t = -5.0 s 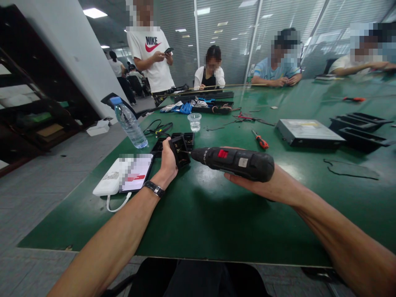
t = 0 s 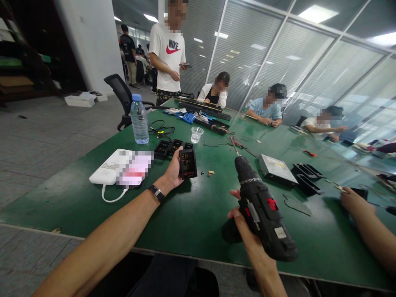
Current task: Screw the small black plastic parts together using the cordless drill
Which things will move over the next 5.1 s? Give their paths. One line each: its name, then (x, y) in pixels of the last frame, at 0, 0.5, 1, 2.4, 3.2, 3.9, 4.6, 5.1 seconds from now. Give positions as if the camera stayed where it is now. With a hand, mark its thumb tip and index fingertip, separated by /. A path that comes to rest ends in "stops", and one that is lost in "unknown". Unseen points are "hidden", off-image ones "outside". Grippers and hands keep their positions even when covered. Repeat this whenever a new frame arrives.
black cordless drill: (261, 208) (249, 193) (240, 202) (219, 205) (220, 205) (221, 200) (221, 197) (222, 197)
right hand: (234, 209)/(233, 198) (233, 200)/(228, 198) (225, 214)/(227, 217) (217, 224)/(218, 223) (216, 222)/(215, 218) (215, 218)/(214, 220) (216, 215)/(211, 209) (216, 215)/(211, 211)

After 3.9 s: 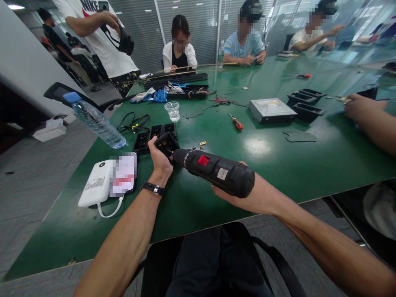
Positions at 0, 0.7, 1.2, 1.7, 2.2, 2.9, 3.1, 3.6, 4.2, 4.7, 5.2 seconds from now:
right hand: (214, 188)/(213, 192) (213, 185)/(206, 182) (213, 186)/(207, 184) (213, 184)/(208, 187) (212, 184)/(208, 185) (211, 181)/(210, 183) (213, 181)/(206, 179) (213, 183)/(219, 185) (217, 184)/(224, 187) stops

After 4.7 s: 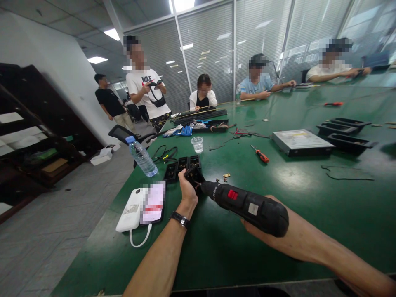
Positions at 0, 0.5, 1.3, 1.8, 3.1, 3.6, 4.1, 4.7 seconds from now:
right hand: (246, 225)/(256, 230) (246, 226)/(257, 229) (246, 224)/(253, 227) (247, 228)/(258, 230) (247, 228)/(256, 230) (245, 227)/(258, 229) (246, 227)/(242, 219) (246, 226)/(249, 222)

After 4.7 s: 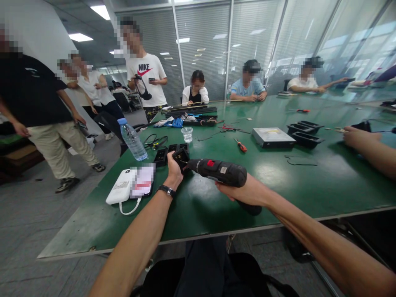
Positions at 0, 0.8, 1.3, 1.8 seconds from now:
right hand: (220, 190)/(223, 186) (220, 190)/(223, 189) (219, 191)/(228, 194) (218, 191)/(226, 193)

